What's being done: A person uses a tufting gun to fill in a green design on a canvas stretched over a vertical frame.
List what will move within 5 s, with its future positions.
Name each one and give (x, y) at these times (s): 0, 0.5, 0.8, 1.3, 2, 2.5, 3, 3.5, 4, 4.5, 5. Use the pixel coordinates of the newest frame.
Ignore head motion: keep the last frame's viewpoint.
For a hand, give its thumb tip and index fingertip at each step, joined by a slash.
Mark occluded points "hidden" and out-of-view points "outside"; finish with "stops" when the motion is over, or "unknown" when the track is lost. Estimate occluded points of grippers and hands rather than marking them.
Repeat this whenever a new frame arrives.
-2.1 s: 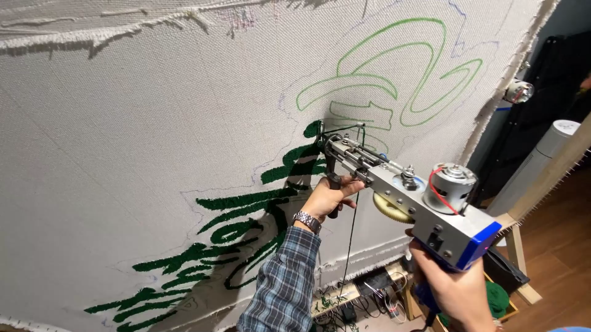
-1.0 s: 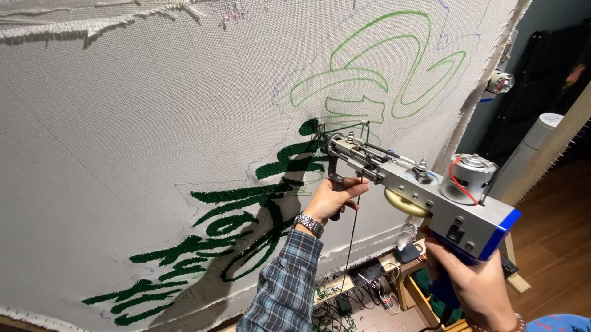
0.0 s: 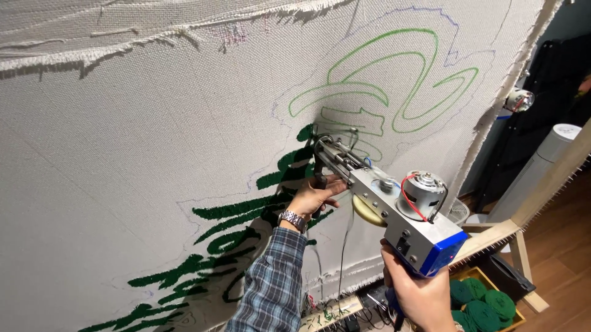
silver and blue tufting gun: (395, 210) (397, 208) (398, 203) (408, 200) (487, 241) (457, 233) (441, 220) (410, 203) (404, 192) (410, 187) (423, 192)
dark green yarn strand: (344, 240) (349, 236) (345, 232) (361, 226) (376, 267) (365, 268) (361, 259) (354, 248) (354, 233) stops
left hand: (344, 187)/(342, 180) (345, 182)/(343, 178) (343, 179)/(338, 171) (349, 174)/(341, 166) (398, 218)/(400, 219) (385, 216)/(387, 223) (377, 206)/(378, 212) (362, 188)/(359, 193) (354, 178)/(350, 177) (354, 173)/(350, 165) (361, 176)/(351, 165)
right hand: (382, 252)/(396, 237) (380, 247)/(390, 235) (384, 243)/(392, 235) (391, 233)/(396, 229) (485, 300)/(497, 306) (460, 291)/(461, 287) (443, 275)/(447, 273) (417, 259)/(423, 233) (400, 243)/(410, 226) (405, 237)/(407, 223) (418, 241)/(418, 237)

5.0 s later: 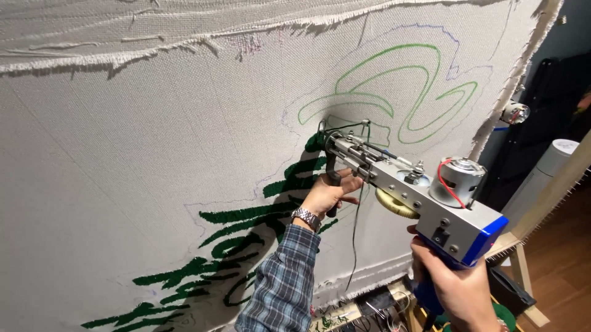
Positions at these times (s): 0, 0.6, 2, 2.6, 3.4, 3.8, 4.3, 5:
silver and blue tufting gun: (421, 198) (491, 240) (406, 204) (399, 199) (413, 190) (460, 216) (481, 241) (299, 268)
dark green yarn strand: (355, 235) (384, 273) (354, 248) (353, 232) (358, 229) (361, 254) (368, 283) hidden
left hand: (361, 182)/(352, 172) (402, 219)/(405, 216) (361, 192)/(360, 194) (354, 183)/(349, 177) (359, 173)/(353, 167) (384, 200)/(387, 199) (378, 234)/(381, 225) (244, 297)/(250, 309)
right hand: (415, 245)/(416, 242) (489, 292)/(488, 289) (409, 260)/(422, 248) (399, 246)/(411, 227) (404, 234)/(401, 228) (456, 265)/(465, 279) (514, 296)/(491, 281) (319, 178)/(317, 144)

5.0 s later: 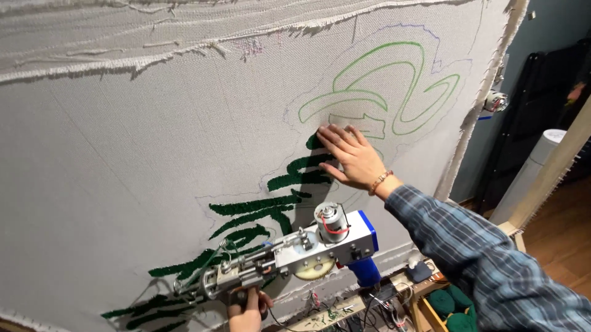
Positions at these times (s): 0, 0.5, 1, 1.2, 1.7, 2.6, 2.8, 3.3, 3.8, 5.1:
silver and blue tufting gun: (305, 255) (288, 261) (304, 258) (313, 257) (325, 256) (330, 255) (335, 259) (382, 226) (444, 228) (453, 256)
left hand: (253, 284)/(259, 294) (245, 291)/(256, 306) (258, 282)/(261, 290) (267, 278)/(271, 289) (280, 277)/(290, 283) (285, 274)/(294, 283) (288, 276)/(300, 283) (322, 249)/(325, 250) (367, 230)/(369, 230) (360, 246)/(361, 239)
right hand: (320, 166)/(317, 134) (321, 166)/(330, 129) (322, 170)/(326, 136) (321, 177)/(319, 144) (324, 175)/(325, 140) (326, 168)/(330, 136) (344, 167)/(344, 141) (464, 228)/(408, 221) (464, 264)/(469, 271) (552, 315)/(504, 279)

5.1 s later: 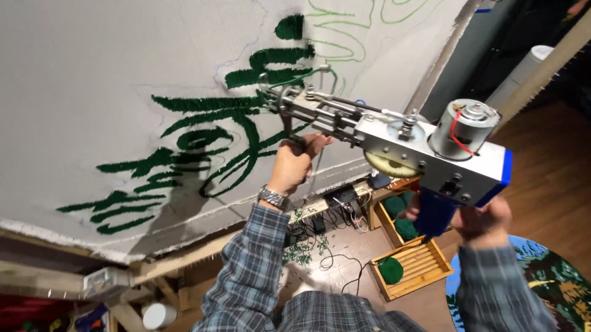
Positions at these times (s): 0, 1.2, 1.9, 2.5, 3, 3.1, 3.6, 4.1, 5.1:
silver and blue tufting gun: (411, 152) (282, 142) (354, 131) (407, 116) (428, 103) (426, 102) (421, 98) (407, 87) (362, 86)
dark green yarn strand: (316, 171) (464, 167) (402, 166) (318, 165) (353, 140) (350, 139) (340, 138) (338, 133) (322, 129)
left hand: (321, 142)/(324, 136) (232, 152)/(228, 171) (286, 139)/(289, 137) (325, 137)/(334, 118) (353, 93)/(346, 84) (352, 92)/(345, 85) (347, 91)/(344, 84) (337, 80)/(338, 78) (317, 66)/(316, 65)
right hand: (484, 203)/(452, 173) (548, 167)/(556, 170) (430, 182)/(387, 150) (419, 164)/(423, 163) (424, 148)/(431, 142) (422, 147)/(428, 145) (416, 142)/(422, 137) (403, 131)/(404, 122) (352, 134)/(363, 116)

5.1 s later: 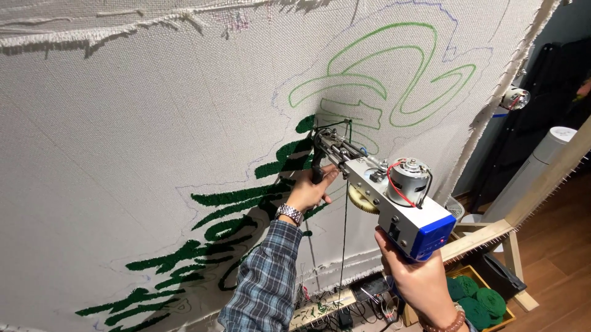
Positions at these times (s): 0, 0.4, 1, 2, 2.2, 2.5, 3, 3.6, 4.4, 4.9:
silver and blue tufting gun: (383, 194) (387, 192) (393, 184) (473, 234) (460, 233) (450, 225) (436, 214) (388, 192) (396, 187) (404, 183)
dark green yarn strand: (344, 231) (340, 229) (361, 224) (380, 264) (378, 268) (371, 264) (364, 255) (344, 234) (336, 225) (339, 226)
left hand: (337, 172)/(336, 168) (339, 169)/(336, 163) (339, 162)/(336, 155) (394, 214)/(395, 210) (389, 218)/(391, 217) (383, 219)/(384, 219) (376, 212)/(378, 208) (349, 178)/(345, 172) (349, 168)/(346, 162) (351, 167)/(345, 160)
right hand: (378, 248)/(387, 227) (380, 242)/(390, 227) (381, 239)/(397, 218) (475, 292)/(480, 297) (463, 293)/(468, 293) (454, 283)/(458, 286) (437, 266)/(439, 265) (388, 243)/(395, 220) (388, 233)/(394, 216) (394, 233)/(399, 222)

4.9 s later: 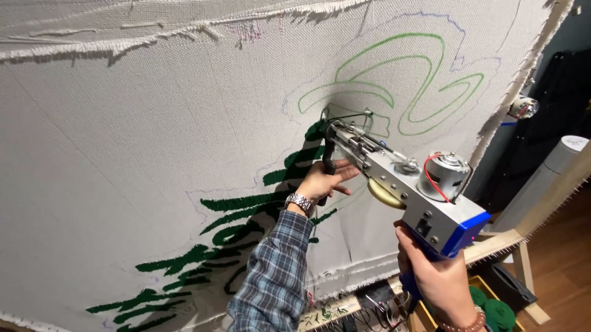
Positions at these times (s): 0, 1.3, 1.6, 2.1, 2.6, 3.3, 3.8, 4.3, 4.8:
silver and blue tufting gun: (410, 189) (455, 225) (448, 218) (408, 197) (405, 193) (412, 180) (457, 203) (477, 229) (456, 220)
dark green yarn strand: (344, 231) (378, 265) (372, 261) (356, 245) (361, 232) (357, 223) (370, 245) (377, 262) (374, 258)
left hand: (356, 172)/(351, 165) (389, 219)/(392, 214) (384, 215)/(388, 209) (367, 190)/(362, 185) (358, 180)/(356, 177) (360, 170)/(355, 167) (390, 195)/(387, 190) (401, 211)/(402, 211) (390, 212)/(391, 208)
right hand: (399, 239)/(404, 227) (462, 282)/(464, 287) (452, 272)/(456, 278) (408, 249)/(418, 227) (400, 241)/(404, 232) (405, 226)/(412, 234) (456, 254)/(458, 254) (479, 290)/(482, 293) (460, 276)/(453, 272)

